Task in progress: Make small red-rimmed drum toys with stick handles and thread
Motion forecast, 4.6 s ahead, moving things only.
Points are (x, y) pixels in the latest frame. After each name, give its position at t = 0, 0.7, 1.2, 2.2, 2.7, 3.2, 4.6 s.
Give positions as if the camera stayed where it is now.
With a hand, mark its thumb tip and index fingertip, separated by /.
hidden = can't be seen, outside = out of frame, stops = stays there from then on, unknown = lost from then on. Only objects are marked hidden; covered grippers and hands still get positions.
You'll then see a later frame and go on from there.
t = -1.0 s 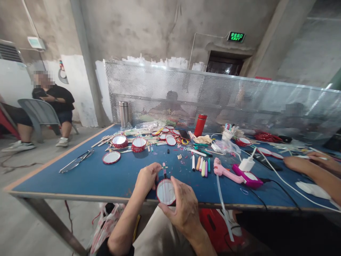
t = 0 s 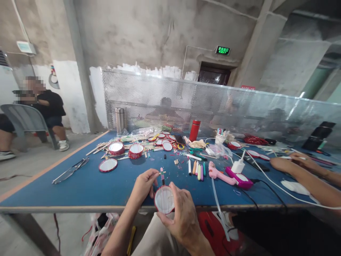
small red-rimmed drum with stick handle: (164, 200) (164, 201) (165, 199) (165, 201) (165, 200) (164, 200) (155, 153)
right hand: (160, 210)/(172, 183) (160, 210)/(171, 184) (161, 209)/(174, 184) (162, 211)/(174, 184) (161, 209)/(172, 184) (162, 208)/(172, 183) (153, 157)/(161, 142)

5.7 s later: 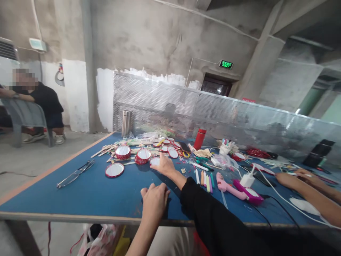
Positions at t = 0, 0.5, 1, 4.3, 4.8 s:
larger red-rimmed white lid: (173, 153) (173, 153) (173, 153) (171, 151) (166, 158)
left hand: (166, 190)/(166, 193) (169, 190)/(168, 193) (175, 199)/(179, 197) unknown
right hand: (151, 166)/(158, 154) (188, 150)/(190, 147) (199, 163)/(199, 160) (171, 153)/(171, 150) (176, 157)/(173, 151)

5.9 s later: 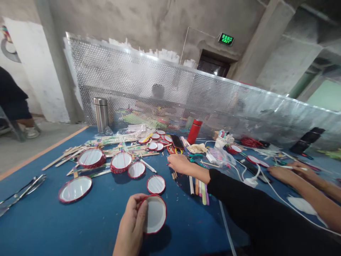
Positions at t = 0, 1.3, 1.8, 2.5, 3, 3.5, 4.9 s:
larger red-rimmed white lid: (153, 214) (161, 222) (159, 229) (159, 228) (160, 229) (164, 244) (162, 225)
red thread: hidden (157, 193) (156, 204) (156, 204) (157, 205) (158, 205) (164, 226)
left hand: (151, 199)/(149, 201) (156, 204)/(155, 192) (157, 207)/(158, 211) (156, 206)/(156, 204) (158, 208)/(159, 206) (162, 215)/(161, 217) (156, 204)/(153, 208)
right hand: (167, 166)/(168, 164) (160, 193)/(160, 197) (158, 203)/(158, 204) (158, 201)/(160, 203) (158, 204)/(160, 206) (159, 190)/(159, 193) (167, 251)/outside

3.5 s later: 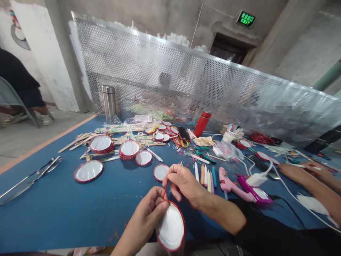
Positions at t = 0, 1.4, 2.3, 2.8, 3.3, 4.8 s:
larger red-rimmed white lid: (170, 225) (168, 209) (171, 213) (169, 211) (168, 210) (172, 218)
red thread: (166, 191) (170, 210) (165, 226) (163, 219) (159, 214) hidden
left hand: (170, 200)/(168, 201) (163, 190)/(160, 193) (163, 194)/(165, 199) (161, 192)/(163, 194) (163, 192)/(164, 195) (168, 196)/(171, 204)
right hand: (167, 177)/(166, 180) (173, 231)/(176, 238) (158, 249)/outside unknown

